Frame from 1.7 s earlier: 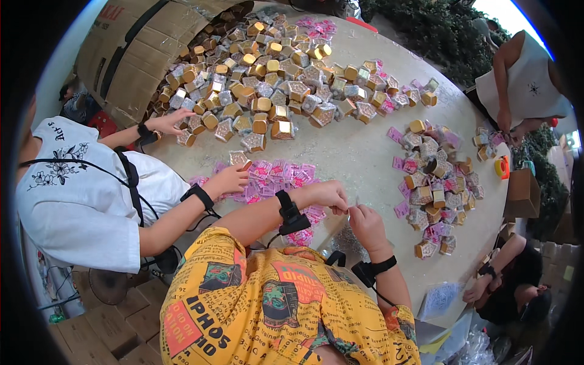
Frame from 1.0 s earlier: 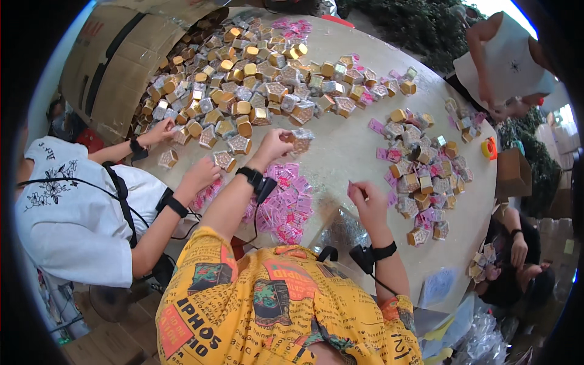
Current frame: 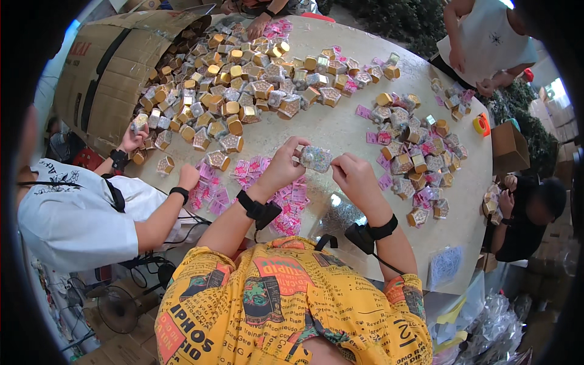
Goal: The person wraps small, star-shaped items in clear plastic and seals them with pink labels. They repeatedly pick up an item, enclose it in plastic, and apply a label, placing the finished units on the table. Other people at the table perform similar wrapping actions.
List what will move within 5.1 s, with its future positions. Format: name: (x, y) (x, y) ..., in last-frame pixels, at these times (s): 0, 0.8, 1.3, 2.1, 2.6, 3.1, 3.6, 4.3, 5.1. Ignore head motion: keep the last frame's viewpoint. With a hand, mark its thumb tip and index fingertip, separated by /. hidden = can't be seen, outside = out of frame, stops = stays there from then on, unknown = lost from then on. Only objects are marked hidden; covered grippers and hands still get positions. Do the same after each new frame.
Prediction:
gold and silver lantern ornament: (316, 159) (317, 162) (315, 166) (283, 93) (280, 98) stops
gold and silver lantern ornament: (288, 106) (288, 106) (288, 106) (288, 106) (307, 131) (312, 181) stops
pink paper label: hidden hidden hidden hidden hidden hidden (282, 169) (301, 183) (305, 188)
left hand: (307, 165)/(310, 146) (319, 175)/(315, 150) (316, 181)/(312, 157) (291, 106)/(288, 98) (310, 137)/(303, 127) (292, 171)/(290, 166) (283, 175)/(282, 174) (303, 178)/(304, 178) (304, 188)/(307, 181)
right hand: (335, 168)/(338, 166) (342, 168)/(341, 167) (333, 170)/(334, 170) (356, 225)/(357, 219) (348, 228)/(349, 227) (353, 226)/(355, 226) (352, 223)/(353, 222) (331, 174)/(330, 174) (316, 187)/(314, 190)

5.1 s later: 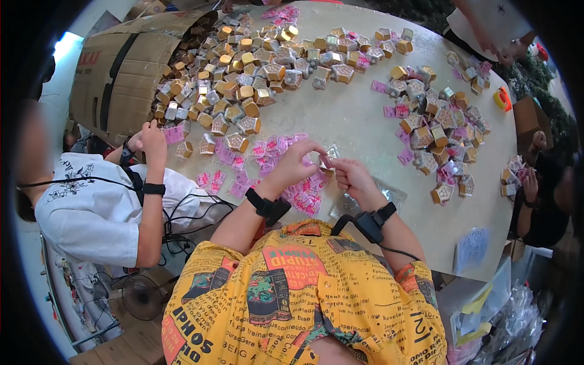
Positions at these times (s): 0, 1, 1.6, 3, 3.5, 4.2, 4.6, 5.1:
gold and silver lantern ornament: (329, 158) (329, 158) (329, 158) (337, 159) (344, 145) (348, 143) (348, 146) (349, 162)
pink paper label: (321, 162) (333, 192) (339, 195) hidden hidden hidden (365, 166) (360, 173)
left hand: (319, 162)/(322, 154) (330, 179)/(339, 171) (331, 183)/(329, 178) (344, 160)/(330, 147) (342, 157)/(343, 138) (343, 158)/(349, 142) (343, 158)/(348, 144) (347, 172)/(353, 154)
right hand: (333, 161)/(331, 164) (339, 177)/(336, 177) (340, 182)/(338, 183) (360, 168)/(361, 167) (364, 156)/(365, 154) (362, 156)/(363, 155) (363, 155)/(365, 157) (363, 162)/(364, 165)

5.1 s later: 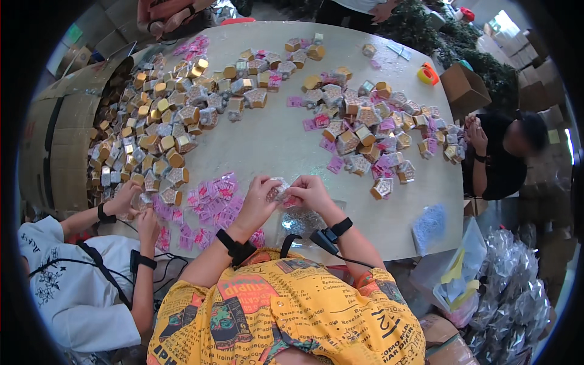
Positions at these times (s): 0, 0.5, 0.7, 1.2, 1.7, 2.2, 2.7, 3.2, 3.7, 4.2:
gold and silver lantern ornament: (278, 190) (367, 147) hidden hidden hidden hidden hidden hidden hidden hidden
pink paper label: hidden hidden (229, 183) (233, 182) (243, 174) (252, 171) (258, 183) (257, 199) (266, 229) (267, 228)
left hand: (279, 200)/(279, 182) (231, 197)/(226, 180) (229, 195)/(223, 180) (230, 185)/(229, 182) (233, 169)/(232, 169) (240, 170)/(246, 171) (249, 171)/(256, 169) (261, 197)/(262, 189) (261, 206)/(261, 208) (265, 210)/(263, 215)
right hand: (292, 187)/(294, 188) (360, 157)/(360, 154) (314, 219)/(313, 214) (314, 220)/(315, 219) (312, 203)/(312, 203) (279, 182)/(278, 181) (272, 190)/(271, 194) (274, 193)/(271, 197) (273, 204)/(273, 203) (269, 203)/(269, 201)

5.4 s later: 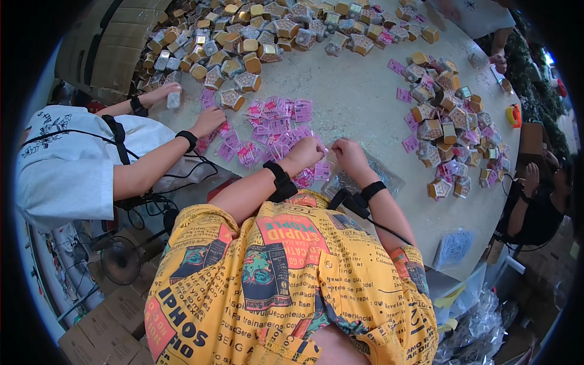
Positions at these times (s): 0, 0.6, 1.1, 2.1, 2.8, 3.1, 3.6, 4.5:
gold and silver lantern ornament: (232, 99) (232, 99) (232, 99) (232, 99) (232, 99) hidden hidden (272, 100)
pink paper label: (322, 171) (322, 171) hidden hidden (309, 139) (263, 118) hidden hidden
left hand: (323, 157)/(320, 155) (317, 163)/(313, 160) (332, 144)/(333, 145) (332, 151)/(332, 147) (306, 145)/(303, 151) (240, 95)/(229, 88) (246, 100)/(236, 91) (252, 92)/(279, 78)
right hand: (336, 151)/(333, 149) (332, 159)/(329, 152) (344, 142)/(344, 138) (342, 149)/(341, 153) (317, 150)/(317, 149) (263, 141)/(260, 135) (159, 166)/(158, 162) (315, 127)/(313, 121)

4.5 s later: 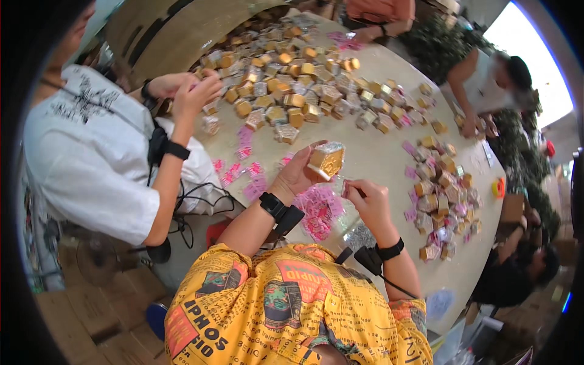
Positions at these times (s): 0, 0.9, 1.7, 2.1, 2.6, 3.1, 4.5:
gold and silver lantern ornament: (326, 161) (351, 179) (355, 182) (356, 184) (355, 193) (402, 217) hidden
pink paper label: hidden (353, 213) (349, 210) (350, 210) (365, 209) hidden hidden
left hand: (310, 149)/(329, 142) (344, 166)/(355, 167) (346, 169)/(357, 170) (352, 175)/(359, 173) (351, 183)/(359, 182) (358, 193)/(353, 192) (302, 198)/(294, 184)
right hand: (352, 191)/(352, 186) (381, 193)/(382, 191) (377, 195)/(380, 195) (378, 199)/(379, 197) (376, 202)/(376, 205) (415, 218)/(414, 221) (366, 242)/(367, 241)

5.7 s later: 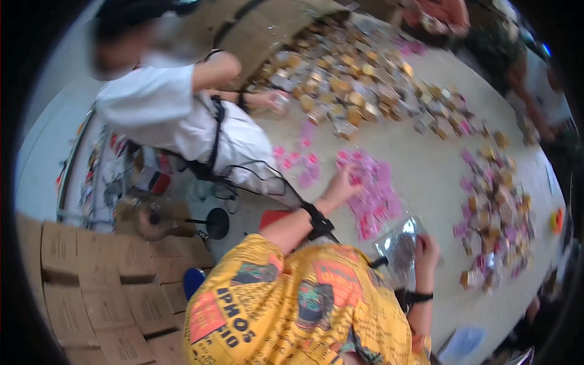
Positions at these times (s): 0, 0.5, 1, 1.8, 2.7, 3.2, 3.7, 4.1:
gold and silver lantern ornament: (345, 130) (345, 130) (345, 130) (345, 130) (345, 130) (345, 130) (349, 130) (391, 150)
pink paper label: (356, 175) (389, 203) (391, 209) (392, 206) (389, 201) (387, 198) (389, 197) (394, 197)
left hand: (359, 188)/(354, 167) (382, 209)/(395, 188) (397, 204)/(402, 196) (392, 195)/(393, 192) (390, 204)/(390, 201) (372, 168)/(369, 170) (364, 134)/(369, 125) (381, 127)/(391, 144)
right hand: (418, 239)/(418, 239) (402, 211)/(401, 206) (403, 216)/(403, 205) (407, 193)/(405, 194) (395, 207)/(394, 208) (392, 208)/(394, 203) (397, 211)/(399, 209) (407, 178)/(408, 176)

